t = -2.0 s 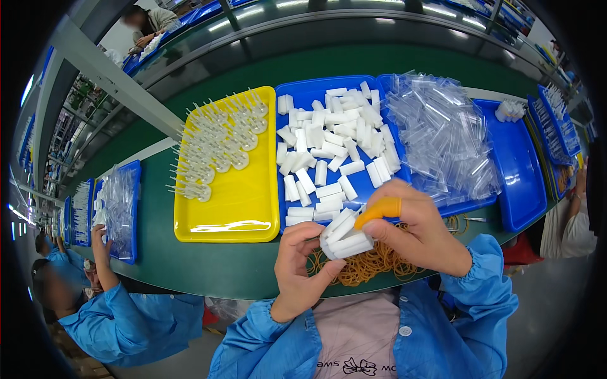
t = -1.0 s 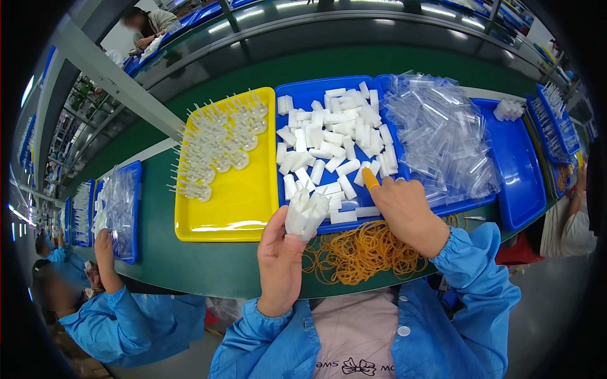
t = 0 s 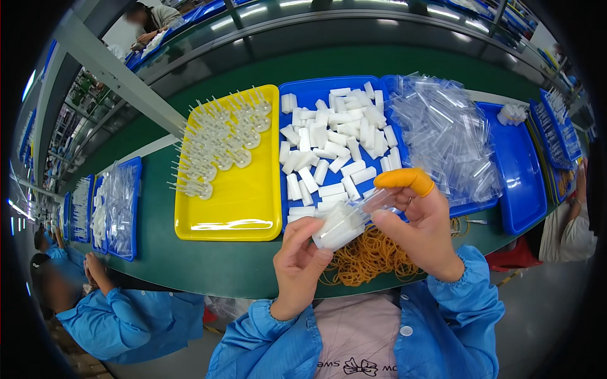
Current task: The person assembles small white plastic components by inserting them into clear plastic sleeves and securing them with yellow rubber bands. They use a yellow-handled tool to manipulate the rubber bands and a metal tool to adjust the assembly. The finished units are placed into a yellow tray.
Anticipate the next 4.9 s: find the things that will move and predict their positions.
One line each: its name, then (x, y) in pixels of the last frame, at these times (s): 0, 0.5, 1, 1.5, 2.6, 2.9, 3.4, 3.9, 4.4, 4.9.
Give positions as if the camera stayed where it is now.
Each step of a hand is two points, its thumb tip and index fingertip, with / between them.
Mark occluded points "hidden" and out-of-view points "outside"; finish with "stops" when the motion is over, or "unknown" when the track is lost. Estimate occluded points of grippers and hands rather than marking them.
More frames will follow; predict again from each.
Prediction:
white plastic component assembly on pin base: (339, 226) (343, 229) (346, 234) (340, 222) (348, 221) (341, 221) (356, 230) (368, 235) (373, 238) (365, 228)
clear plastic sleeve: hidden hidden hidden hidden hidden hidden (419, 188) (410, 199) (402, 206) (404, 214)
clear plastic sleeve: hidden hidden hidden hidden hidden hidden (410, 175) (392, 194) stops
left hand: (331, 251)/(321, 221) (339, 255)/(329, 222) (344, 260)/(332, 223) (326, 242)/(315, 212) (333, 241)/(324, 216) (325, 242)/(316, 215) (343, 253)/(332, 224) (356, 262)/(343, 233) (364, 265)/(355, 228) (356, 256)/(345, 223)
right hand: (375, 217)/(378, 181) (373, 216)/(379, 187) (375, 223)/(377, 192) (389, 207)/(388, 187) (400, 196)/(401, 176) (411, 172)/(411, 160) (429, 187)/(430, 161) (417, 201)/(423, 173) (407, 212)/(414, 183) (411, 218)/(414, 195)

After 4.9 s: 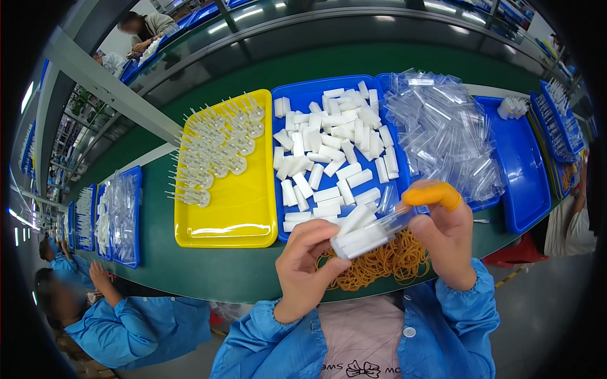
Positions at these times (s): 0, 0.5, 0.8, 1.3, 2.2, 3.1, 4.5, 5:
white plastic component assembly on pin base: (359, 234) (356, 236) (361, 243) (318, 218) (348, 233) (353, 225) (346, 228) (350, 230)
clear plastic sleeve: (398, 220) (374, 239) hidden hidden hidden hidden hidden hidden
clear plastic sleeve: (386, 199) (386, 199) (386, 199) (383, 198) (377, 197) (405, 207) hidden hidden
left hand: (351, 262)/(338, 230) (342, 257)/(333, 227) (348, 266)/(339, 237) (290, 238)/(293, 214) (341, 262)/(322, 233) (343, 255)/(330, 222) (331, 249)/(322, 221) (337, 255)/(325, 225)
right hand: (405, 224)/(409, 200) (392, 239)/(399, 220) (384, 248)/(391, 228) (396, 205)/(388, 201) (386, 201)/(383, 171) (404, 214)/(402, 190) (432, 186)/(426, 177) (435, 188)/(435, 159)

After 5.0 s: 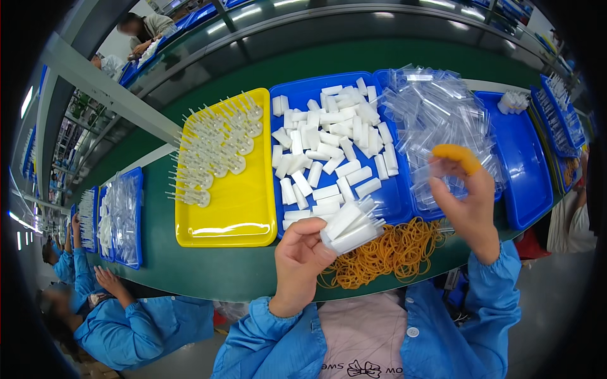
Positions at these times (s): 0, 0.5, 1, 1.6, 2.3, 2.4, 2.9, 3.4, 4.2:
white plastic component assembly on pin base: (349, 227) (365, 239) (375, 245) (371, 230) (368, 246) (365, 236) (339, 222) (354, 235) (376, 241)
clear plastic sleeve: (432, 173) (420, 202) (407, 218) (414, 212) hidden hidden hidden hidden hidden
clear plastic sleeve: hidden hidden hidden hidden hidden hidden hidden (411, 197) (393, 216)
left hand: (336, 253)/(324, 223) (355, 270)/(339, 240) (366, 275)/(368, 236) (359, 260)/(351, 225) (356, 273)/(345, 239) (350, 262)/(339, 228) (323, 246)/(310, 212) (344, 264)/(328, 232) (366, 268)/(364, 232)
right hand: (435, 184)/(434, 155) (428, 210)/(434, 169) (417, 225)/(417, 189) (419, 220)/(421, 194) (394, 255)/(401, 236) (396, 242)/(396, 225) (405, 155)/(400, 148) (416, 187)/(410, 168) (401, 206)/(400, 197)

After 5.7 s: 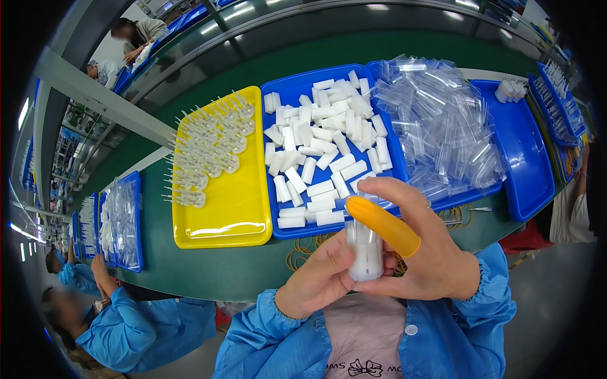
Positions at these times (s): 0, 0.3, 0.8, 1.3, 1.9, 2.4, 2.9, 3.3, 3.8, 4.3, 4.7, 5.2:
white plastic component assembly on pin base: (365, 250) (365, 250) (331, 242) (291, 247) (329, 268) (322, 253) (350, 281) (352, 275) (314, 247) (354, 270) (322, 254) (324, 254)
yellow rubber band: hidden hidden hidden (390, 212) (375, 229) (360, 246) (376, 220) hidden hidden hidden hidden hidden
left hand: (345, 241)/(383, 228) (344, 241)/(383, 231) (313, 235)/(354, 203) (295, 244)/(307, 205) (353, 298)/(363, 260) (356, 257)/(330, 204) (369, 297)/(363, 223) (369, 293)/(378, 253) (304, 250)/(324, 227) (359, 269)/(342, 210) (345, 283)/(341, 227) (319, 264)/(338, 226)
right hand: (364, 288)/(356, 207) (362, 282)/(355, 213) (383, 232)/(378, 181) (403, 210)/(406, 203) (419, 242)/(412, 226) (372, 242)/(375, 235) (393, 229)/(385, 212) (367, 310)/(348, 309) (409, 326)/(398, 310) (364, 292)/(353, 248) (453, 238)/(457, 219) (481, 221)/(484, 215)

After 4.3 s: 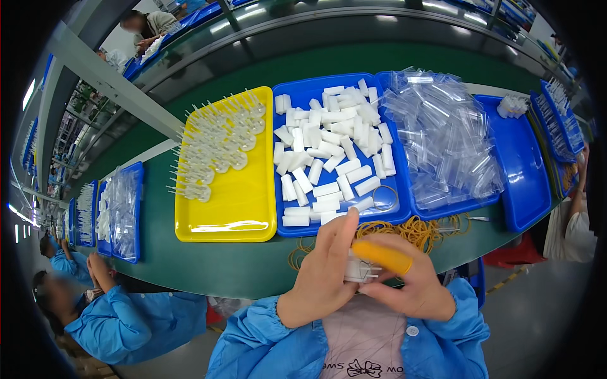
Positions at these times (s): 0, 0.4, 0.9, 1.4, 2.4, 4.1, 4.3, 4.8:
white plastic component assembly on pin base: (358, 268) (328, 251) (331, 251) (345, 253) (351, 261) (357, 271) (352, 266) (358, 268)
slim metal tool: (478, 218) (478, 218) (475, 225) (500, 236) (499, 246) (451, 210) (450, 207) (447, 215)
left hand: (361, 270)/(351, 209) (350, 279)/(346, 226) (327, 258)/(344, 225) (376, 276)/(358, 227) (372, 280)/(374, 254) (371, 299)/(380, 255) (372, 290)/(361, 248) (345, 259)/(376, 236)
right hand: (366, 291)/(358, 246) (452, 242)/(456, 224) (478, 230)/(482, 224) (509, 232)/(506, 225) (506, 246)/(489, 239) (424, 226)/(407, 230) (434, 214)/(418, 217) (436, 221)/(419, 225)

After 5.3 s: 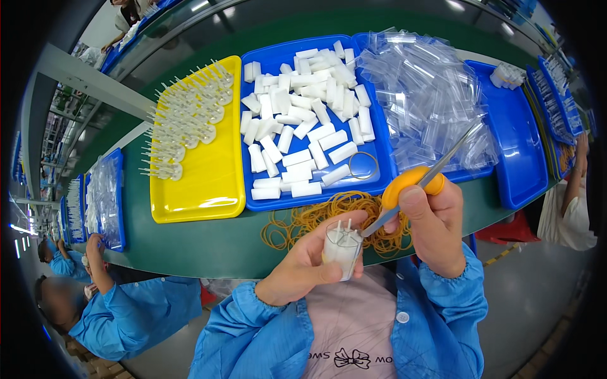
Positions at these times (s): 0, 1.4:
white plastic component assembly on pin base: (341, 252) (318, 228)
slim metal tool: (423, 179) (480, 206)
left hand: (342, 264)/(360, 219) (300, 236)/(338, 198)
right hand: (407, 191)/(391, 192) (489, 207)/(491, 193)

